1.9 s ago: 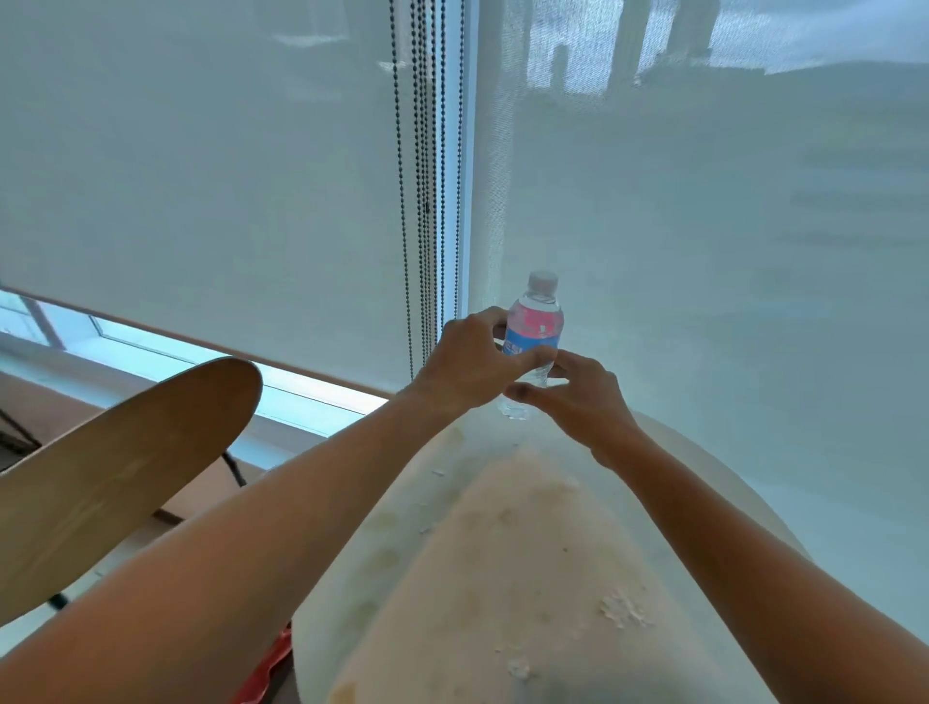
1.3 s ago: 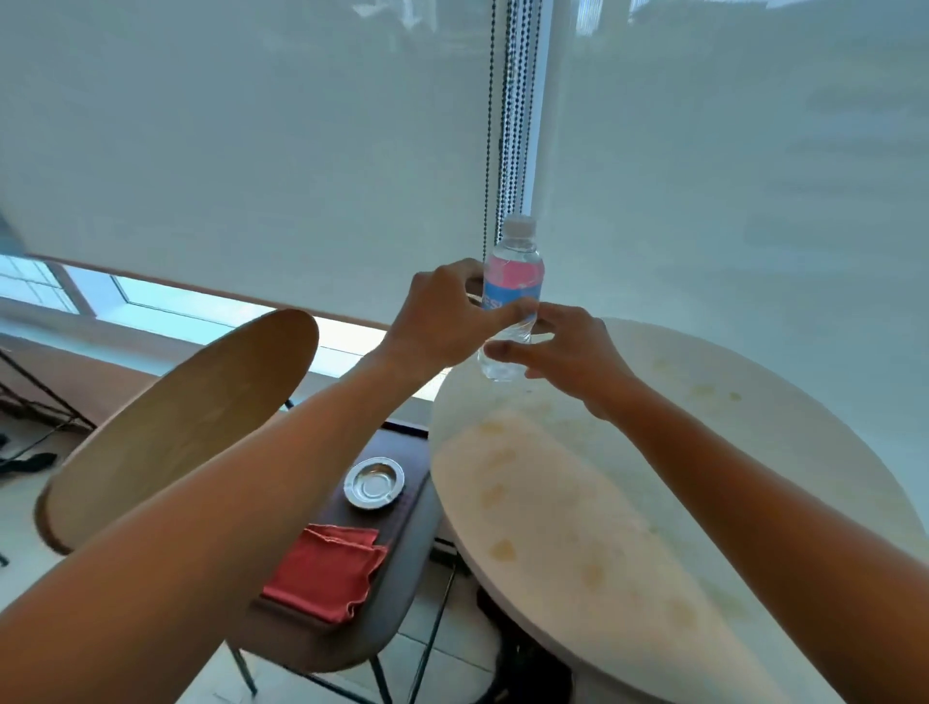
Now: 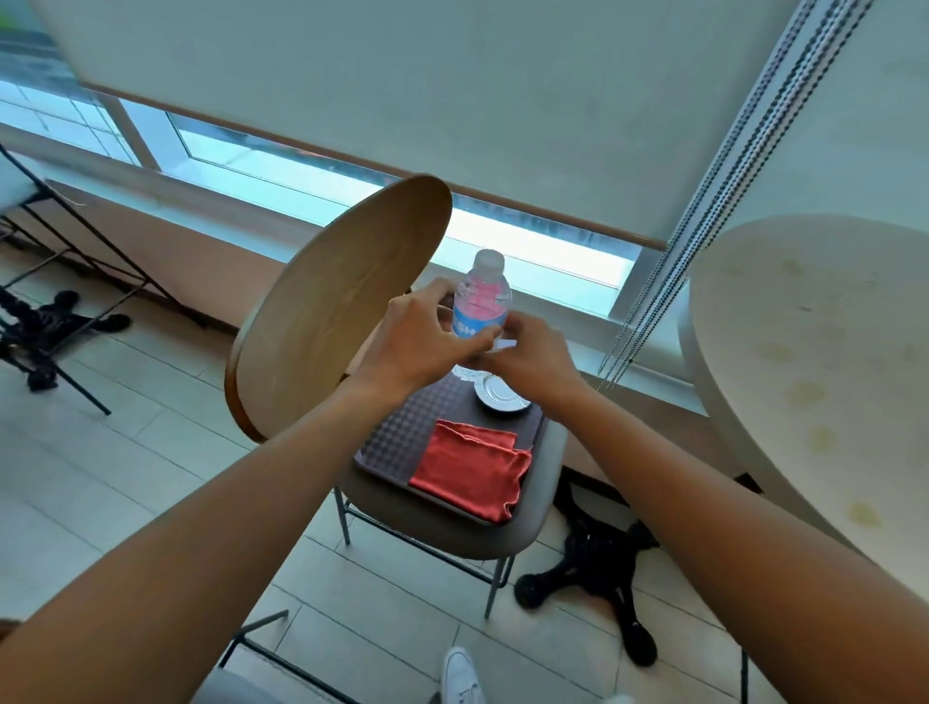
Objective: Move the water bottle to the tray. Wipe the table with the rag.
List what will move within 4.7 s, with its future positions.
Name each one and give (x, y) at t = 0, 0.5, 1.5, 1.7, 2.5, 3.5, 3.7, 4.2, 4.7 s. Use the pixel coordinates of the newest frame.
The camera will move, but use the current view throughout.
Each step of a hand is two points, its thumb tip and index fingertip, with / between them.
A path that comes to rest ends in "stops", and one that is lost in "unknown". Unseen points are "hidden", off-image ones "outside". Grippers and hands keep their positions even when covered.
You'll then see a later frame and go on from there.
clear water bottle with pink and blue label: (480, 311) (452, 325) (445, 341) stops
left hand: (498, 329)/(469, 291) (466, 336)/(442, 306) (457, 351)/(440, 327) (453, 353)/(436, 332) (459, 364)/(435, 337) (600, 385)/(546, 341) (561, 395)/(514, 358) (457, 439)/(435, 421) (450, 451)/(426, 440)
right hand: (459, 356)/(473, 324) (437, 357)/(453, 332) (438, 365)/(450, 346) (441, 363)/(454, 347) (463, 375)/(480, 351) (566, 421)/(566, 367) (549, 432)/(549, 384) (479, 470)/(488, 428) (467, 486)/(472, 445)

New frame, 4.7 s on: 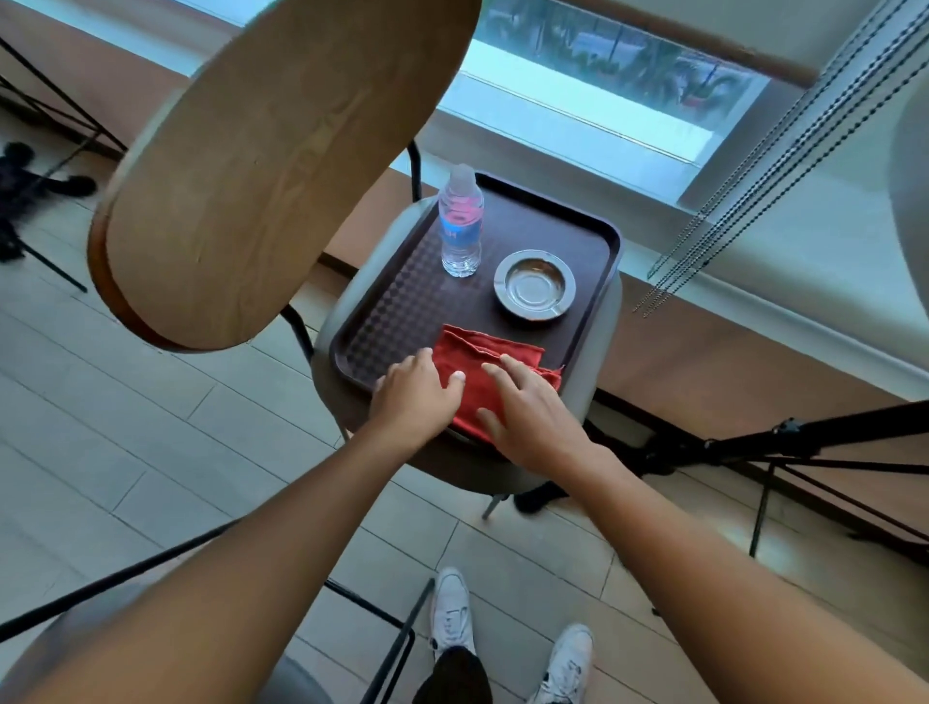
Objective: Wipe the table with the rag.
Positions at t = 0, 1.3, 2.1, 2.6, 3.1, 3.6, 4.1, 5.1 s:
red cloth rag: (479, 375) (526, 369) hidden hidden outside outside outside outside
left hand: (459, 368)/(429, 351) (564, 295)/(545, 319) unknown
right hand: (479, 412)/(488, 361) (507, 414)/(544, 303) unknown

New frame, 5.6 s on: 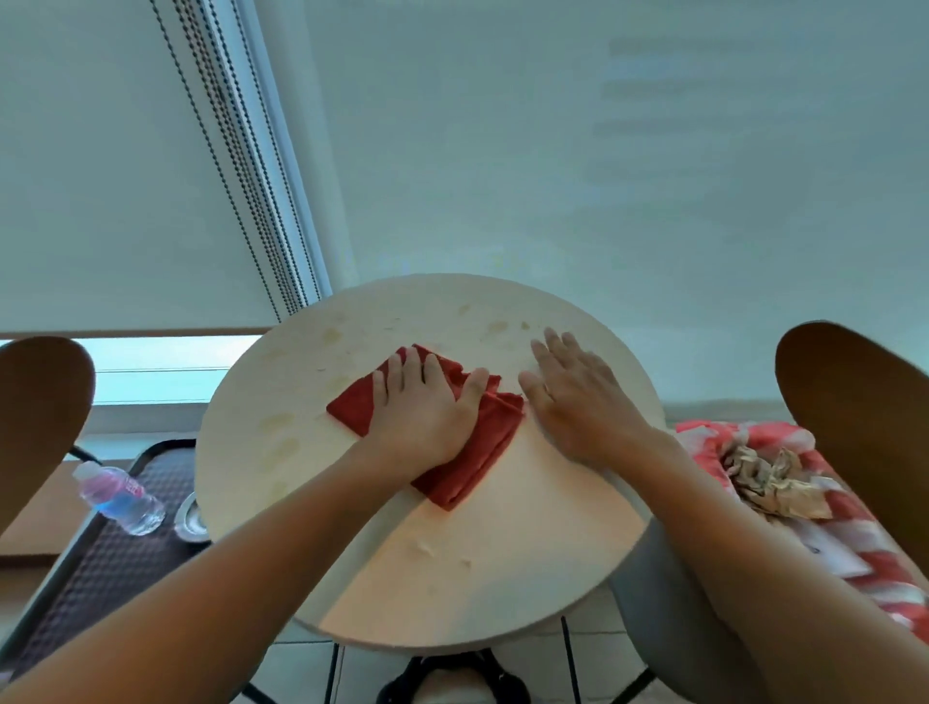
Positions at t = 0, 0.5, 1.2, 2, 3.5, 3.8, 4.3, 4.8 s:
red cloth rag: (430, 422) (461, 409) (499, 331) (420, 383) (384, 344) (407, 404) (406, 407) (322, 336)
left hand: (478, 367)/(427, 348) (536, 411)/(513, 361) (539, 341)/(547, 300) (474, 385)/(476, 340) (431, 330)/(397, 296) (461, 384)/(420, 336) (280, 367)/(267, 336) (223, 349)/(219, 328)
right hand: (530, 372)/(538, 335) (554, 363)/(565, 332) (566, 356)/(575, 327) (495, 345)/(489, 318) (519, 334)/(535, 313) (473, 320)/(479, 304) (336, 405)/(367, 349) (261, 347)/(277, 309)

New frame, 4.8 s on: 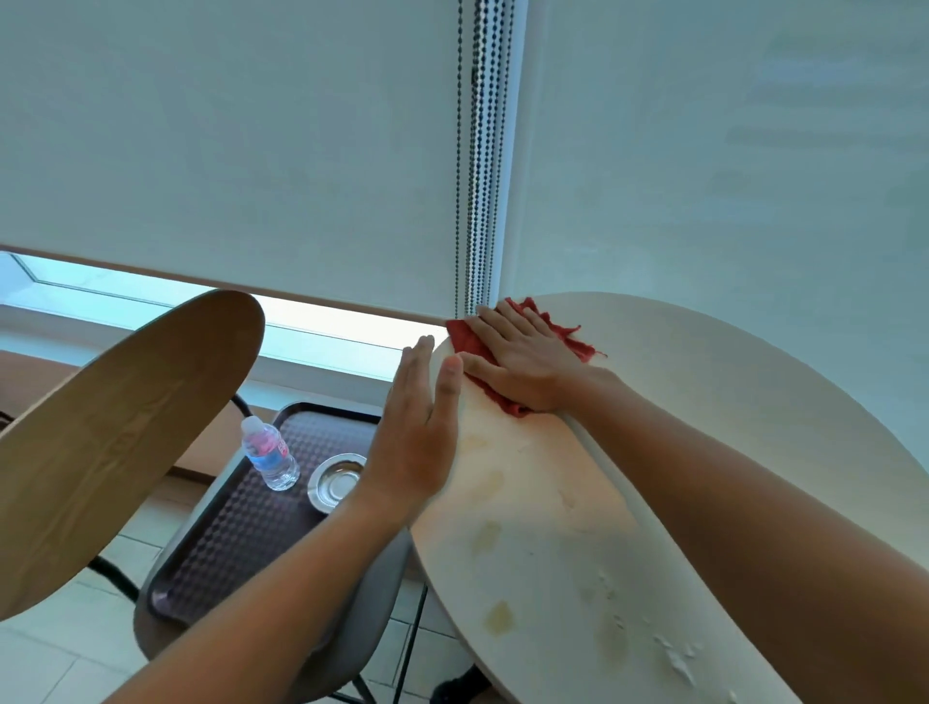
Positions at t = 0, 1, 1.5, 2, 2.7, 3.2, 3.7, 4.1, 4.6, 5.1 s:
red cloth rag: (517, 351) (576, 526) (521, 456) (479, 504) (619, 600) (654, 575) (673, 535) (652, 632) (722, 671) (638, 597)
left hand: (452, 361)/(432, 330) (560, 425)/(516, 377) (586, 440)/(549, 370) (532, 487)/(512, 405) (723, 576)/(670, 480) (739, 575)/(654, 464) (512, 454)/(501, 417) (536, 492)/(532, 434) (561, 519)/(562, 452) (547, 491)/(550, 437)
right hand: (460, 354)/(469, 311) (593, 435)/(563, 385) (627, 399)/(640, 357) (625, 400)/(639, 356) (691, 475)/(662, 450) (762, 521)/(728, 464) (571, 503)/(620, 441) (507, 645)/(532, 523) (644, 581)/(753, 542) (562, 600)/(563, 487)

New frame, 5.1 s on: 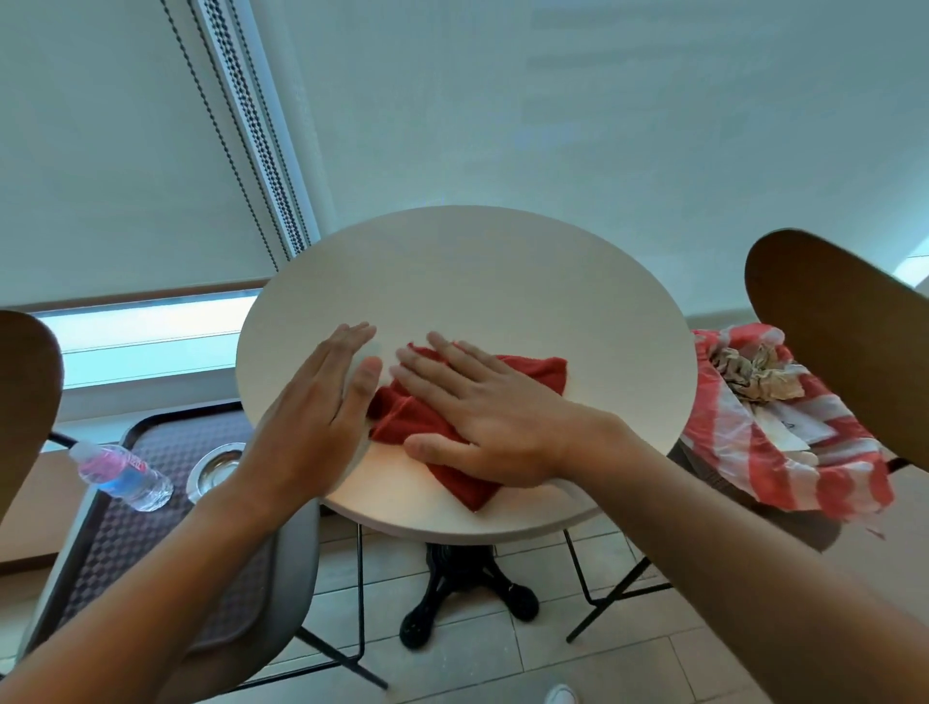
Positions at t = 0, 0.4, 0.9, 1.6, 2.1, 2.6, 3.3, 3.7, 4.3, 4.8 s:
red cloth rag: (467, 415) (474, 452) (520, 424) (403, 392) (442, 430) (547, 337) (354, 390) (358, 376) (330, 428) (267, 527)
left hand: (372, 361)/(373, 325) (378, 363)/(376, 326) (380, 368)/(379, 325) (332, 340)/(339, 302) (386, 355)/(381, 313) (362, 316)/(362, 293) (310, 330)/(303, 297) (285, 346)/(287, 311) (299, 392)/(286, 349) (218, 493)/(232, 447)
right hand: (408, 438)/(393, 360) (460, 459)/(446, 375) (514, 404)/(576, 339) (351, 387)/(396, 303) (442, 417)/(459, 346) (537, 305)/(574, 274) (308, 391)/(326, 308) (300, 399)/(392, 321) (283, 504)/(285, 394) (298, 562)/(235, 521)

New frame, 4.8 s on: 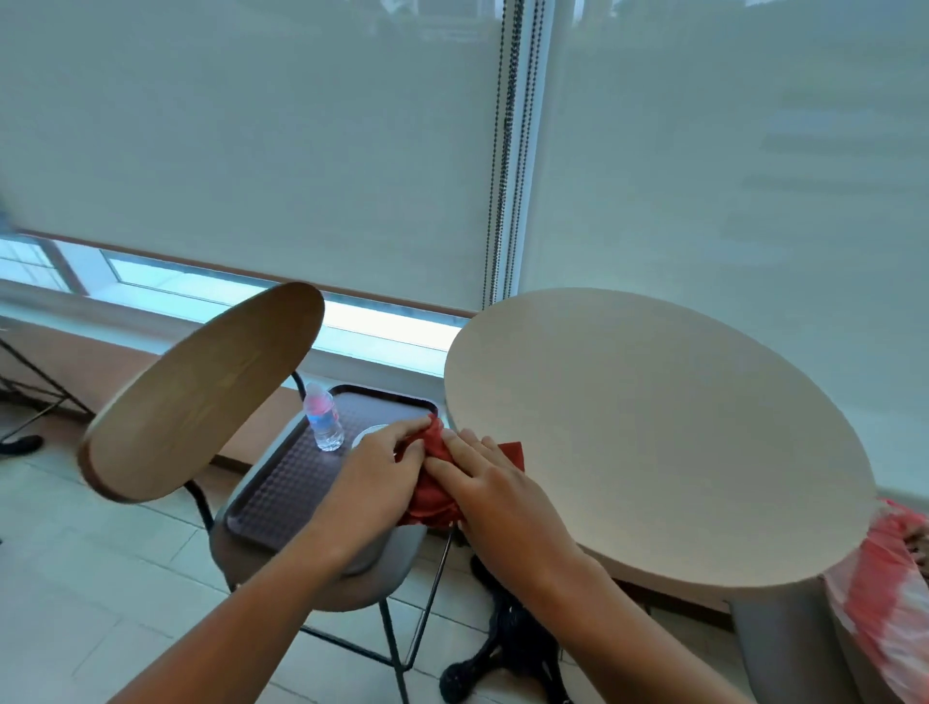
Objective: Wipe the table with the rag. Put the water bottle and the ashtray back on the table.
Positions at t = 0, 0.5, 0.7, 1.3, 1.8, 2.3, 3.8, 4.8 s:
red cloth rag: (441, 475) (338, 547) (323, 556) (315, 509) (321, 513) stops
left hand: (421, 437)/(436, 412) (320, 510)/(337, 478) (306, 511)/(328, 495) (300, 503)/(319, 475) (316, 507)/(324, 478) (320, 516)/(323, 486) (326, 413)/(305, 395) (324, 406)/(312, 392)
right hand: (450, 511)/(424, 460) (354, 576)/(325, 512) (342, 576)/(319, 517) (317, 534)/(329, 496) (311, 540)/(335, 494) (315, 544)/(340, 497) (304, 432)/(331, 419) (307, 432)/(321, 424)

